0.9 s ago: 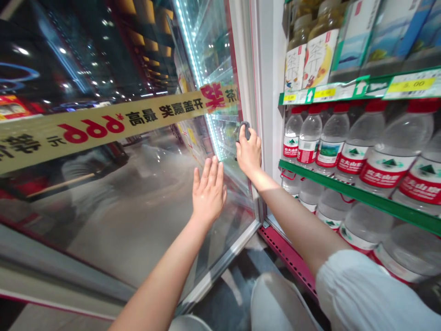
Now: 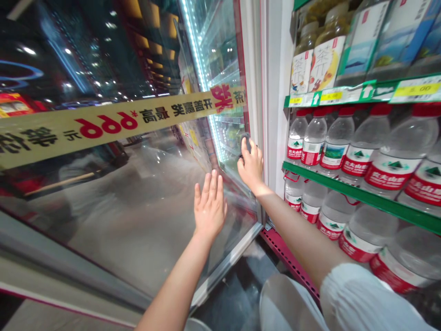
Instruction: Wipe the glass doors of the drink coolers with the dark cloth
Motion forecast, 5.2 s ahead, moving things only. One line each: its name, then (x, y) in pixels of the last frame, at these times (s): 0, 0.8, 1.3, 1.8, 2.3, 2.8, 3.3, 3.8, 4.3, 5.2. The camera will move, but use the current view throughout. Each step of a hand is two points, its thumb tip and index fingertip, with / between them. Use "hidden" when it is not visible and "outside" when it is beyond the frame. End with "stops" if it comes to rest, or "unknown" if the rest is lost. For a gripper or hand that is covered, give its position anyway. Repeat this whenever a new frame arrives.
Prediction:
dark grey and yellow cloth: (247, 147) (234, 159) (207, 166) (178, 178) (157, 199) (125, 217) (106, 217) (131, 254) (147, 260) (173, 239)
left hand: (223, 199)/(221, 177) (203, 219)/(197, 195) (184, 230)/(169, 208) (166, 244)/(145, 226) (151, 257)/(124, 238) (115, 285)/(71, 274) (97, 310)/(50, 304) (108, 313)/(55, 313) (114, 310)/(69, 308) (143, 297)/(115, 290)
right hand: (244, 162)/(243, 142) (232, 175)/(225, 155) (209, 185)/(199, 163) (185, 199)/(163, 179) (165, 215)/(133, 207) (122, 239)/(78, 245) (103, 235)/(65, 238) (113, 284)/(90, 287) (120, 290)/(106, 291) (171, 256)/(148, 254)

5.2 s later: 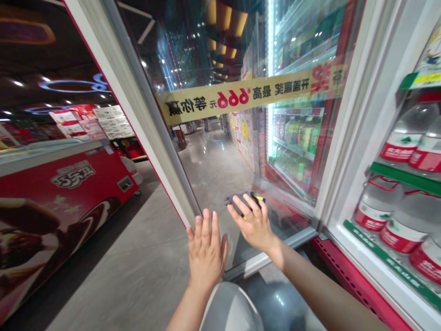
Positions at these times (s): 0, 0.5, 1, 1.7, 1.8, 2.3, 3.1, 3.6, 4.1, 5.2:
dark grey and yellow cloth: (245, 200) (250, 194) (268, 180) (306, 179) (296, 182) (300, 175) (321, 188) (309, 187) (292, 192) (287, 187)
left hand: (223, 234)/(216, 217) (242, 232)/(239, 213) (261, 225)/(259, 206) (285, 213)/(287, 192) (288, 211)/(290, 190) (294, 206)/(300, 185) (293, 213)/(298, 192) (278, 223)/(283, 203) (259, 228)/(262, 210) (245, 223)/(249, 208)
right hand: (241, 214)/(227, 205) (251, 207)/(236, 201) (268, 195)/(257, 185) (296, 188)/(302, 172) (293, 191)/(295, 174) (301, 186)/(299, 168) (315, 192)/(323, 179) (300, 197)/(306, 182) (289, 203)/(283, 190) (282, 198)/(278, 186)

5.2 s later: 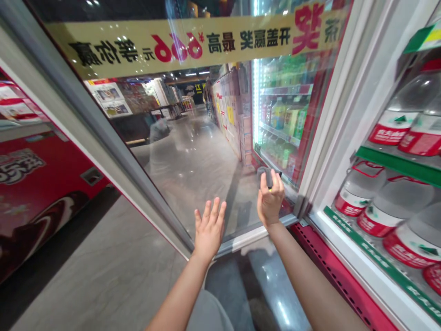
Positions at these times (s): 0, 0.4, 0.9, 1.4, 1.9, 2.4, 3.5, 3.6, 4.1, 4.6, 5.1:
dark grey and yellow cloth: (267, 177) (258, 174) (239, 174) (225, 188) (214, 196) (206, 188) (200, 189) (184, 184) (157, 158) (149, 142) (178, 189)
left hand: (221, 220)/(224, 204) (218, 212)/(222, 197) (218, 209)/(220, 192) (215, 219)/(212, 201) (198, 218)/(181, 208) (189, 224)/(175, 210) (186, 224)/(179, 204) (186, 224)/(178, 204) (186, 225)/(178, 204) (188, 226)/(177, 207) (194, 239)/(189, 218)
right hand: (262, 191)/(257, 177) (255, 184)/(246, 171) (238, 186)/(231, 176) (227, 201)/(218, 187) (220, 207)/(200, 203) (210, 197)/(191, 197) (198, 199)/(181, 199) (191, 195)/(172, 195) (159, 170)/(143, 169) (153, 158)/(135, 154) (182, 201)/(165, 202)

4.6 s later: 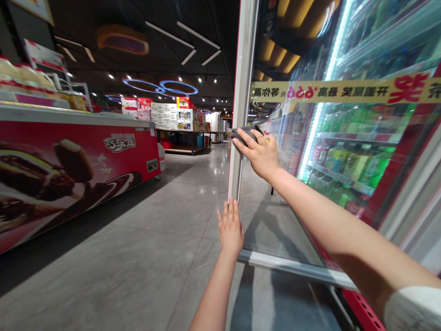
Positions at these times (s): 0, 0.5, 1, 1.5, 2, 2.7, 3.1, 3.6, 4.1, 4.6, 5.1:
dark grey and yellow cloth: (248, 136) (245, 184) (248, 193) (249, 203) (251, 207) (259, 214) (258, 218) (266, 222) (273, 219) (288, 219) (300, 216)
left hand: (235, 225)/(235, 201) (232, 245)/(235, 219) (231, 244)/(236, 218) (240, 237)/(242, 214) (244, 220)/(252, 197) (254, 228)/(267, 206) (258, 228)/(266, 208) (269, 235)/(284, 218) (276, 224)/(289, 210) (291, 225)/(311, 212) (298, 224)/(311, 204)
right hand: (244, 149)/(233, 142) (244, 196)/(231, 191) (249, 204)/(236, 200) (246, 215)/(241, 202) (281, 220)/(272, 206) (296, 229)/(285, 213) (299, 231)/(285, 213) (303, 232)/(290, 210) (334, 240)/(321, 221) (335, 241)/(316, 218) (337, 241)/(316, 217)

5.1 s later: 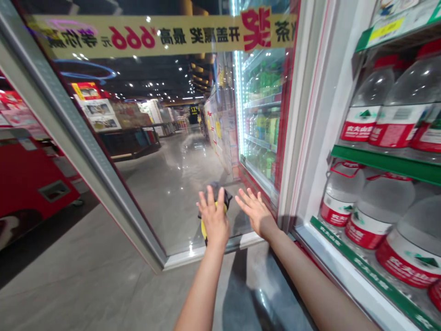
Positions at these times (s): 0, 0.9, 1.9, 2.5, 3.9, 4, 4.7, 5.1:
dark grey and yellow cloth: (214, 205) (235, 205) (242, 195) (239, 208) (187, 227) (191, 229) (162, 237) (168, 240)
left hand: (217, 213)/(221, 190) (239, 208)/(252, 193) (247, 197)/(261, 182) (251, 211)/(264, 202) (190, 234)/(196, 213) (190, 238)/(205, 218) (163, 248)/(169, 223) (170, 254)/(171, 226)
right hand: (255, 212)/(235, 198) (278, 214)/(267, 196) (279, 215)/(265, 198) (280, 214)/(266, 197) (256, 223)/(240, 206) (244, 227)/(227, 212) (217, 234)/(207, 214) (218, 234)/(208, 211)

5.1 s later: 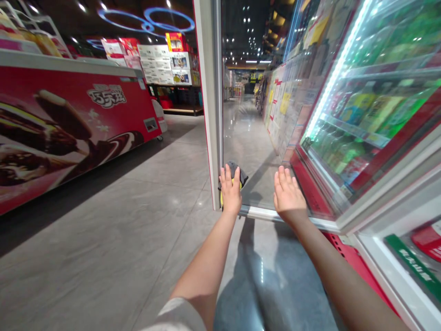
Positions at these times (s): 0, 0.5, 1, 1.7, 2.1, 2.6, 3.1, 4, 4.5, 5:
dark grey and yellow cloth: (232, 180) (234, 198) (238, 195) (266, 182) (258, 180) (273, 189) (292, 187) (310, 196) (300, 197) (275, 189)
left hand: (231, 192)/(238, 171) (236, 204)/(232, 183) (241, 200)/(250, 182) (267, 188)/(280, 173) (256, 189)/(267, 171) (274, 195)/(289, 183) (292, 193)/(311, 182) (325, 198)/(348, 193) (322, 203)/(341, 202) (277, 193)/(292, 184)
right hand: (276, 194)/(275, 171) (277, 192)/(275, 169) (289, 195)/(280, 175) (310, 207)/(305, 188) (312, 208)/(303, 187) (330, 218)/(326, 195) (343, 219)/(340, 199) (353, 225)/(360, 202) (353, 226)/(356, 201) (332, 220)/(325, 198)

